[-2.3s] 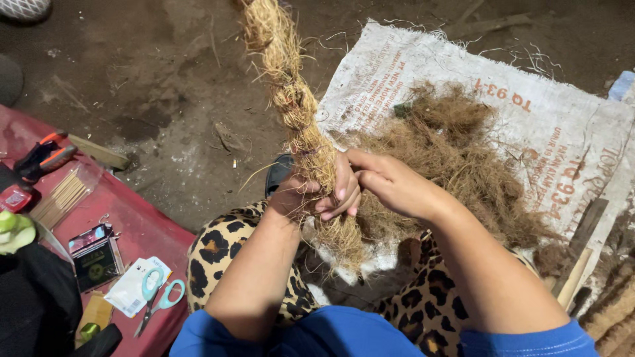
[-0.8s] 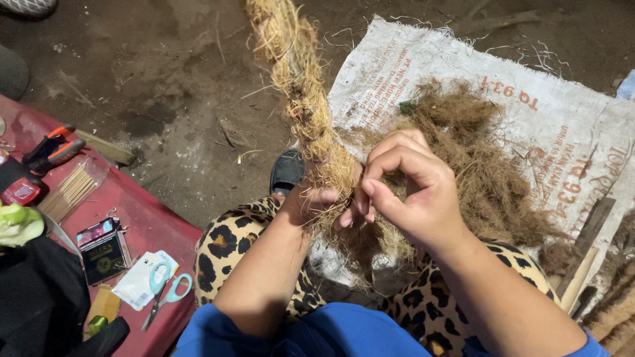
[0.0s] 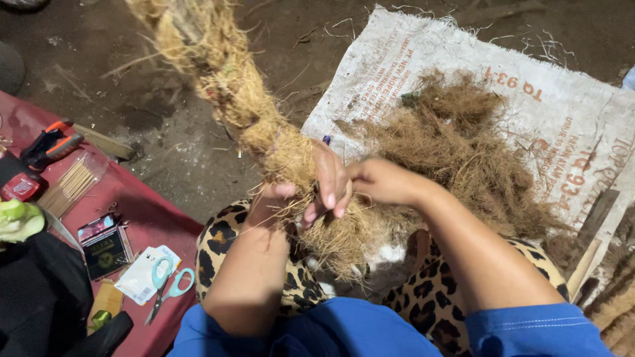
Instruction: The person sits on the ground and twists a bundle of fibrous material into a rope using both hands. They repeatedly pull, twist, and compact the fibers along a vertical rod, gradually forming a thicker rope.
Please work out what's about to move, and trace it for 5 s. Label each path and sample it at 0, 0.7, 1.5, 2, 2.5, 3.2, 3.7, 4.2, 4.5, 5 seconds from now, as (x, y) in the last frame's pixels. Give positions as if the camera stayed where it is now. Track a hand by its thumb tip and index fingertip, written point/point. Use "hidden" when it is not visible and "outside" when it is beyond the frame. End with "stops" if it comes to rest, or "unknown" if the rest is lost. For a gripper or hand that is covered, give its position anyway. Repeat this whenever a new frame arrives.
coconut-fiber-wrapped rod: (263, 134) (204, 183) (178, 191) (184, 159) (201, 134) (233, 134) (217, 143) (235, 135) (234, 134) (245, 128)
left hand: (284, 188)/(320, 199) (236, 257)/(291, 266) (229, 262)/(275, 268) (252, 236)/(284, 238) (248, 205)/(279, 208) (270, 197)/(301, 204) (244, 210)/(308, 209) (254, 185)/(326, 183) (248, 187)/(323, 175) (272, 185)/(328, 157)
right hand: (353, 188)/(349, 194) (310, 216)/(299, 202) (423, 84)/(409, 95) (593, 53)/(598, 68) outside (376, 173)/(369, 161) (347, 199)/(342, 189) (362, 180)/(355, 182) (361, 206)/(355, 213) (346, 216)/(343, 209)

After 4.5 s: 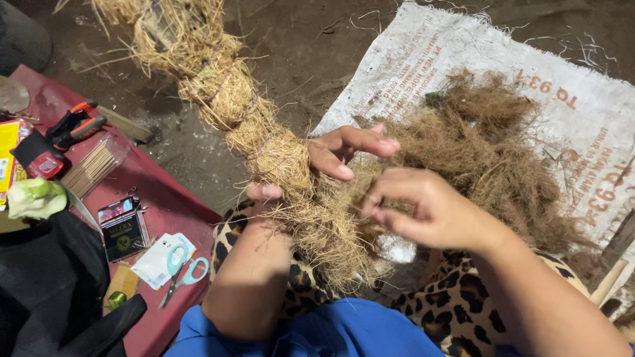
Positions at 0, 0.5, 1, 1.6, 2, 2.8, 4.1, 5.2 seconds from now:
coconut-fiber-wrapped rod: (253, 129) (265, 123) (282, 134) (332, 124) (375, 115) (378, 120) (371, 127) (389, 147)
left hand: (264, 184)/(343, 177) (288, 184)/(349, 158) (301, 182)/(361, 153) (358, 171)/(380, 154) (391, 158)/(374, 128) (379, 155)/(386, 152) (376, 172)/(388, 157) (371, 191)/(407, 201)
right hand: (377, 208)/(370, 214) (362, 218)/(359, 212) (343, 213)/(351, 205) (411, 194)/(416, 184) (456, 192)/(446, 204) (401, 159)/(417, 158) (406, 147)/(427, 168) (405, 167)/(394, 161)

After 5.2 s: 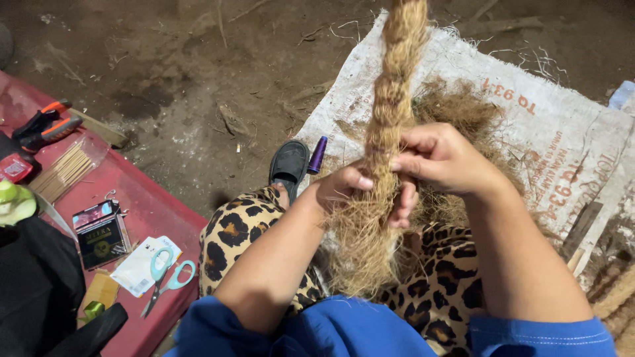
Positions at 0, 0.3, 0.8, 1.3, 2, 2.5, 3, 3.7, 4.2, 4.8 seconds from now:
coconut-fiber-wrapped rod: (384, 144) (400, 114) (378, 108) (380, 109) (387, 129) (394, 129) (387, 112) (377, 108) (374, 112) (393, 127)
left hand: (370, 183)/(401, 194) (382, 149)/(399, 130) (375, 139)/(384, 136) (376, 136)/(379, 149) (364, 155)/(374, 188) (369, 133)/(411, 154) (380, 133)/(395, 122) (369, 126)/(380, 121) (363, 125)/(382, 134) (368, 137)/(405, 132)
right hand: (397, 163)/(386, 158) (408, 124)/(409, 123) (412, 135)/(413, 123) (414, 143)/(432, 159) (398, 152)/(399, 144) (400, 147)/(405, 147) (414, 121)/(418, 119) (398, 142)/(417, 151) (408, 133)/(434, 158) (401, 140)/(401, 142)

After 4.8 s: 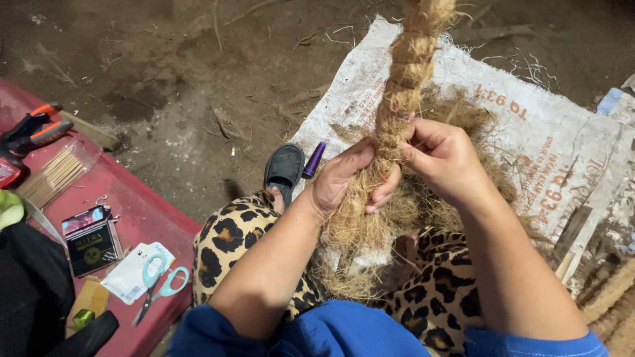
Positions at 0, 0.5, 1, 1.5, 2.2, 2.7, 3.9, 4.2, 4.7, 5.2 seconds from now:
coconut-fiber-wrapped rod: (391, 134) (391, 139) (388, 134) (387, 115) (358, 115) (362, 119) (376, 136) stops
left hand: (366, 144)/(403, 140) (367, 150)/(404, 160) (360, 126)/(396, 129) (394, 156)/(385, 128) (361, 144)/(366, 112) (355, 151)/(376, 134) (364, 171)/(372, 197) (366, 173)/(381, 208) (367, 170)/(386, 207) (362, 166)/(377, 204)
right hand: (398, 147)/(398, 149) (397, 156)/(380, 152) (399, 152)/(392, 145) (395, 130)/(404, 128) (403, 151)/(410, 129) (404, 153)/(429, 180) (394, 149)/(405, 158) (399, 157)/(403, 160) (398, 156)/(400, 154) (405, 154)/(402, 152)

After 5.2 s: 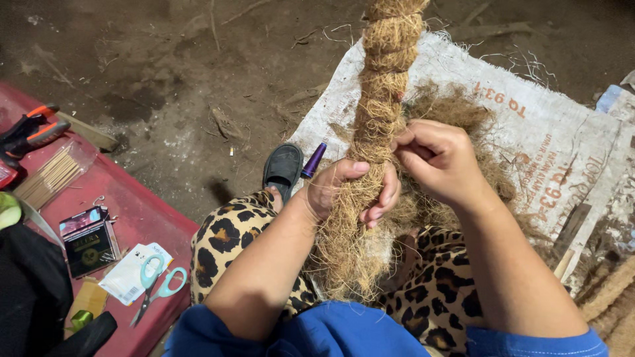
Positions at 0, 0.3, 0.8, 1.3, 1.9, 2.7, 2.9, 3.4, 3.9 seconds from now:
coconut-fiber-wrapped rod: (375, 139) (381, 138) (423, 128) (463, 123) (443, 122) (419, 120) (418, 115) (404, 114) (378, 119)
left hand: (360, 164)/(375, 202) (371, 164)/(390, 196) (351, 137)/(401, 151) (404, 196)/(393, 187) (404, 181)/(399, 178) (405, 167)/(381, 147) (399, 170)/(377, 150) (389, 158)/(393, 140) (381, 149)/(384, 131)
right hand: (403, 152)/(400, 150) (392, 163)/(401, 170) (427, 146)/(426, 152) (489, 123)/(471, 107) (463, 115)/(463, 122) (429, 123)/(433, 137) (425, 123)/(423, 123) (411, 127)/(407, 116) (376, 146)/(393, 117)

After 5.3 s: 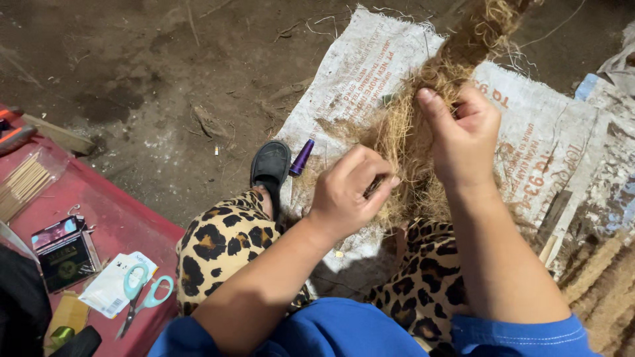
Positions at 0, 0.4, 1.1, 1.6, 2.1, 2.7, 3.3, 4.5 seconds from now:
coconut-fiber-wrapped rod: (432, 99) (417, 103) (416, 102) (422, 101) (420, 101) (424, 107) (417, 109) (405, 121)
left hand: (395, 176)/(391, 168) (381, 159)/(377, 141) (384, 161)/(368, 150) (376, 150)/(360, 140) (390, 159)/(365, 141) (384, 147)/(378, 144) (390, 145)/(362, 119) (379, 152)/(399, 160)
right hand: (424, 95)/(431, 107) (422, 95)/(434, 115) (406, 109)/(410, 94) (419, 106)/(431, 105) (409, 119)/(414, 99) (416, 114)/(432, 122) (417, 112)/(433, 120) (403, 130)/(424, 143)

